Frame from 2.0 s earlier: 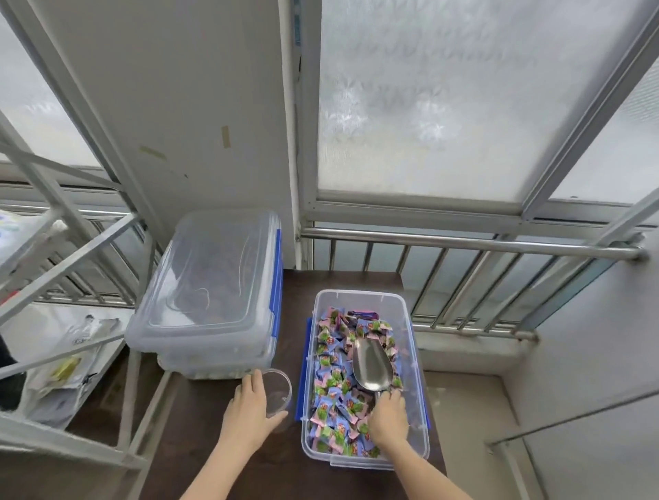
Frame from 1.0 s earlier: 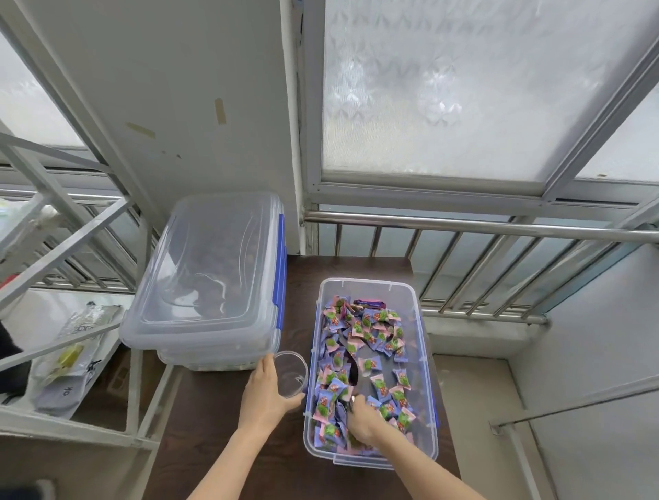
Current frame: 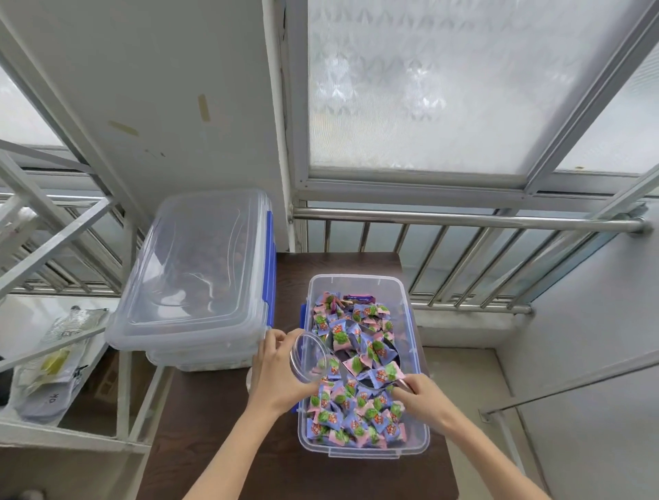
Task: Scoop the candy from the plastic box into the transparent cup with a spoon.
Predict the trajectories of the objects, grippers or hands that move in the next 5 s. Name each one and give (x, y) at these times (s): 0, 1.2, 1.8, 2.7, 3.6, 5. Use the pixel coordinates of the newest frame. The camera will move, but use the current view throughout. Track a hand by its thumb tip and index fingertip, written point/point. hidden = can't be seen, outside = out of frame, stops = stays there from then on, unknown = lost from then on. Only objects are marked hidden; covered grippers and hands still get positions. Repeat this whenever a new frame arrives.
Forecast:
metal scoop: (373, 371) (354, 338) (380, 400) (351, 372) (354, 367) (328, 360)
transparent plastic cup: (304, 359) (303, 353) (285, 375) (289, 371) (309, 368) (291, 371)
bunch of wrapped candies: (362, 363) (300, 362) (281, 383) (283, 379) (310, 374) (284, 377)
left hand: (324, 379)/(307, 333) (325, 379)/(313, 329) (307, 395)/(280, 352) (309, 391)/(287, 346) (321, 393)/(311, 343) (313, 398)/(303, 341)
right hand: (392, 393)/(406, 400) (392, 334)/(411, 333) (390, 436)/(397, 417) (362, 409)/(355, 395) (391, 380)/(404, 386) (383, 348)/(372, 341)

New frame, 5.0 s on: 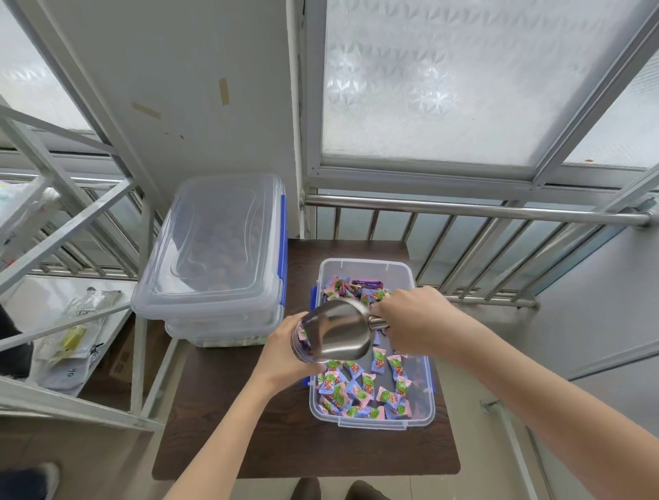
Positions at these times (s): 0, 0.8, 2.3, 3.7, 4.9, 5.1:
metal scoop: (341, 330) (357, 378) (367, 327) (342, 305) (352, 342) (352, 345)
left hand: (326, 367)/(316, 315) (323, 358)/(300, 317) (329, 351)/(314, 311) (318, 356)/(303, 311) stops
right hand: (394, 319)/(383, 314) (396, 407)/(387, 393) (396, 353)/(390, 358) (378, 301)/(399, 308) (373, 362)/(376, 366) (367, 369)/(367, 372)

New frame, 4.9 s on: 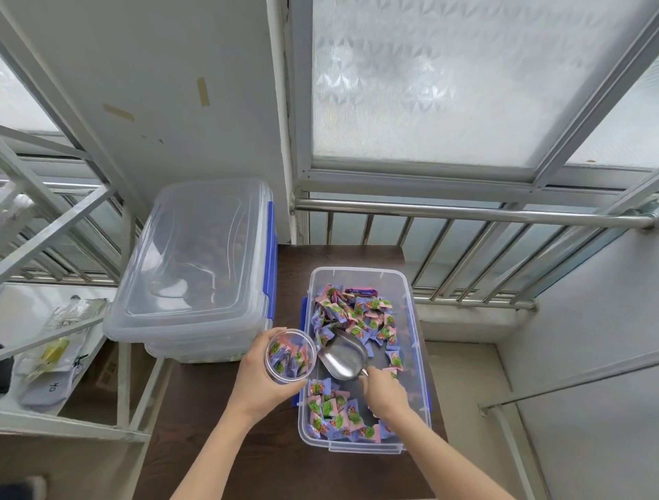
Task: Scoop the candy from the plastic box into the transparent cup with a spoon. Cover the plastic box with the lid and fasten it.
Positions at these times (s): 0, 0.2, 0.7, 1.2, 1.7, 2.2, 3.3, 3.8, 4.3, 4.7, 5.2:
metal scoop: (345, 358) (344, 361) (355, 348) (324, 337) (328, 334) (366, 337) (358, 356) stops
transparent plastic cup: (289, 358) (289, 357) (290, 355) (282, 354) (283, 353) (266, 365) (267, 377) stops
clear plastic box lid: (193, 258) (193, 258) (193, 258) (193, 258) (193, 258) (193, 258) (193, 258) (193, 258) (197, 253) (197, 251) (363, 339)
bunch of wrapped candies: (289, 359) (289, 359) (290, 357) (280, 354) (282, 353) (266, 365) (267, 376) stops
left hand: (311, 379)/(292, 331) (311, 379)/(292, 331) (311, 377)/(292, 328) (309, 375)/(289, 326) (306, 375)/(288, 329) (291, 388)/(264, 342) (288, 400)/(265, 354) (163, 295)/(158, 281) (147, 275)/(130, 270) (144, 273)/(126, 256) (312, 362)/(292, 333)
right hand: (366, 378)/(370, 382) (360, 386)/(361, 389) (369, 377)/(365, 386) (361, 332)/(384, 346) (364, 317)/(383, 322) (377, 374)/(379, 389) (363, 387)/(367, 393) (309, 296)/(312, 293) (233, 277)/(267, 246) (250, 271)/(277, 240) (415, 374)/(428, 334)

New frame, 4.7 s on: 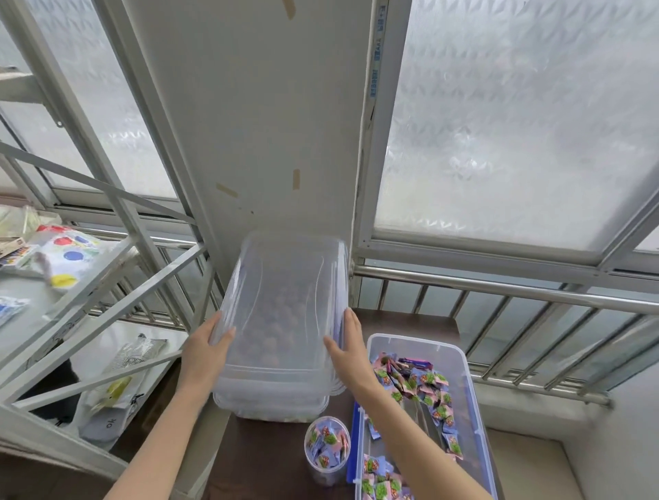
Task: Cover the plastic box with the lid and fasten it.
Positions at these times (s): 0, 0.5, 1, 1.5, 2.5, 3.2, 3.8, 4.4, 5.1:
clear plastic box lid: (281, 312) (433, 420) (430, 438) (429, 434) (428, 441) stops
left hand: (235, 328)/(221, 311) (378, 437)/(358, 403) (384, 476)/(363, 445) (380, 461)/(359, 432) (384, 476)/(375, 478) (381, 479)/(353, 457) (377, 484)/(353, 463) stops
right hand: (325, 335)/(348, 307) (488, 468)/(500, 424) (482, 496)/(494, 453) (478, 483)/(489, 445) (471, 477)/(487, 468) (471, 480)/(492, 466) (476, 476)/(497, 463) stops

